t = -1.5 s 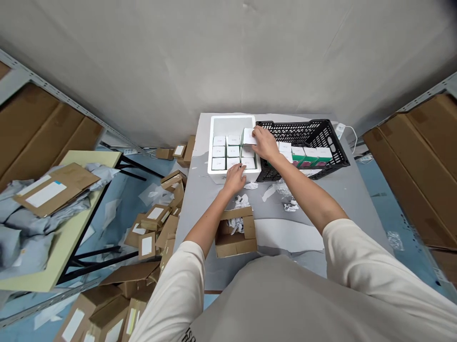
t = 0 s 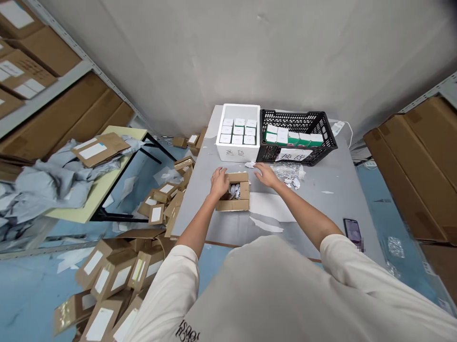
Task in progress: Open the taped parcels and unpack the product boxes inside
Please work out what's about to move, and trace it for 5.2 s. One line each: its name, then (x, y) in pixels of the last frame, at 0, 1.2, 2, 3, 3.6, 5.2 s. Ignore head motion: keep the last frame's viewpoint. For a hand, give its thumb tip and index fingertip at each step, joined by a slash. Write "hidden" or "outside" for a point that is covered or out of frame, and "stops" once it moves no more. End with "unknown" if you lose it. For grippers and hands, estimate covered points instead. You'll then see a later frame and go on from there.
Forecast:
opened cardboard box with paper stuffing: (233, 192) (232, 185) (229, 192) (139, 206) (187, 166) (187, 166)
right hand: (255, 172)/(252, 167) (244, 175)/(246, 176) (239, 193)/(240, 190) (152, 203)/(152, 197) (150, 226)/(150, 225) (82, 291)/(84, 291)

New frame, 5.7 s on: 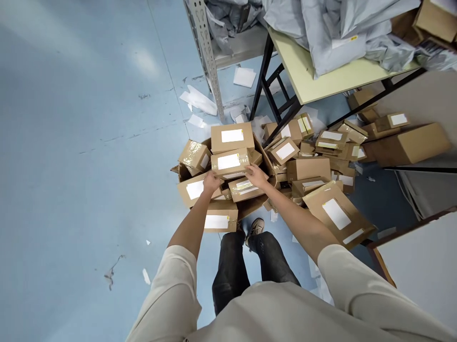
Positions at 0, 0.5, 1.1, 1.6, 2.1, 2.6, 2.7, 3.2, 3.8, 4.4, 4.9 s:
taped oblong parcel with two labels: (231, 162) (233, 163) (264, 167) (377, 182) outside outside outside outside stops
right hand: (245, 173)/(243, 168) (249, 172)/(248, 170) (299, 192)/(296, 189) outside outside outside outside outside (263, 256)/(256, 246) (232, 227)/(232, 225) (232, 235)/(234, 234)

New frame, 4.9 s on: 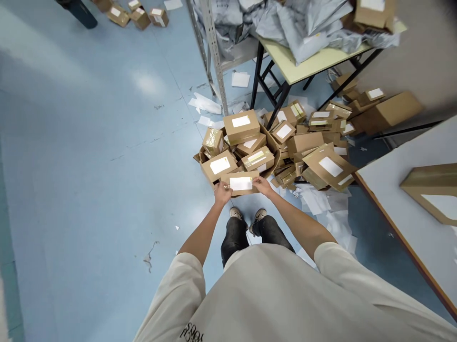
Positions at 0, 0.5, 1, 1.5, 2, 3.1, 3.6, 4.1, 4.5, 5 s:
taped oblong parcel with white label: (241, 182) (282, 165) (363, 152) (388, 163) (406, 173) (416, 179) stops
wide cardboard parcel with white label: (219, 166) (219, 166) (219, 166) (219, 166) (219, 166) (219, 166) (219, 166) (220, 166) (222, 165) (273, 147)
left hand: (230, 190)/(228, 186) (271, 173)/(270, 166) (386, 162)/(388, 153) (446, 167)/(447, 160) outside (243, 174)/(246, 168) (212, 185)/(211, 179) (218, 179)/(211, 174) (217, 181)/(212, 174) (257, 166)/(257, 155)

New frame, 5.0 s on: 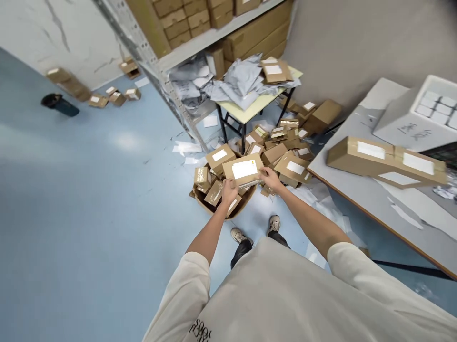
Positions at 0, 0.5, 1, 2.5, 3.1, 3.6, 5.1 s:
taped oblong parcel with white label: (363, 156) (363, 156) (363, 156) (363, 156) (363, 156) (391, 166) (371, 165)
wide cardboard parcel with white label: (244, 170) (308, 153) (334, 142) (352, 154) (347, 144) (350, 141) (346, 142)
left hand: (236, 187)/(234, 180) (300, 165)/(300, 159) (329, 149)/(328, 145) (350, 148)/(350, 140) (342, 149)/(342, 141) (374, 151)/(375, 142) (385, 153)/(382, 147)
right hand: (260, 175)/(259, 170) (332, 161)/(329, 158) (356, 154)/(356, 149) (362, 165)/(358, 162) (357, 157)/(360, 149) (406, 159)/(399, 153) (408, 172)/(411, 165)

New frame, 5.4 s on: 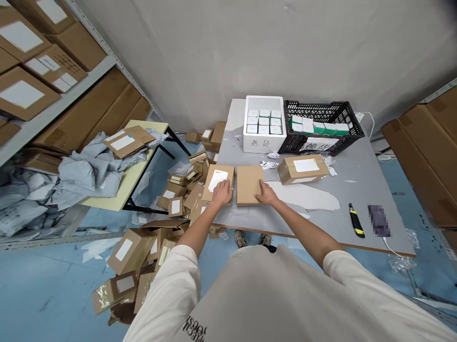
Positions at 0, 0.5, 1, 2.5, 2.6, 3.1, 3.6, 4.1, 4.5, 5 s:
taped oblong parcel with two labels: (303, 169) (303, 169) (310, 167) (321, 192) (322, 193) (328, 192) (327, 191) (328, 192) (325, 193) (321, 192)
black and yellow utility knife: (356, 221) (356, 221) (356, 221) (356, 221) (356, 221) (356, 213) (352, 213) (362, 195) (325, 188) (317, 188)
left hand: (231, 189)/(230, 181) (238, 186)/(238, 179) (294, 181)/(295, 172) (303, 199)/(305, 194) (305, 201)/(307, 195) (323, 208)/(325, 197) (325, 208)/(325, 196) (324, 210)/(326, 198) (312, 208)/(315, 197) (309, 208)/(312, 196)
right hand: (256, 196)/(261, 180) (265, 189)/(264, 182) (318, 178)/(317, 172) (344, 207)/(341, 198) (346, 207)/(341, 198) (360, 221)/(358, 218) (359, 222)/(359, 216) (373, 195)/(366, 195) (338, 192)/(331, 189) (326, 190)/(319, 188)

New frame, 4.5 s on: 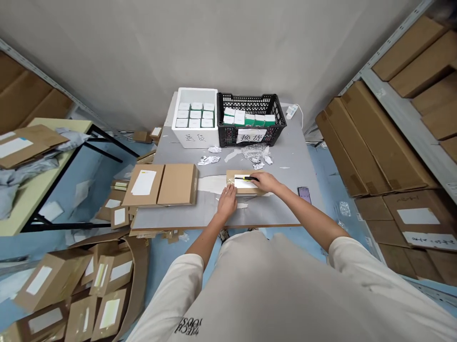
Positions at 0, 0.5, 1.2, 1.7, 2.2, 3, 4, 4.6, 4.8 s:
black and yellow utility knife: (248, 178) (242, 179) (241, 178) (245, 178) (252, 178) (295, 180) (272, 177) (282, 187) (284, 189)
left hand: (234, 199)/(238, 188) (233, 199)/(236, 187) (234, 200)/(237, 187) (233, 200)/(236, 186) (234, 200)/(236, 186) (240, 196)/(241, 184) (253, 194)/(255, 182) stops
right hand: (252, 181)/(249, 178) (242, 180)/(240, 179) (242, 182)/(241, 180) (248, 180)/(246, 180) (256, 180)/(254, 180) (297, 182)/(294, 182) (279, 178)/(276, 179) (282, 189)/(283, 192) (283, 190)/(283, 193)

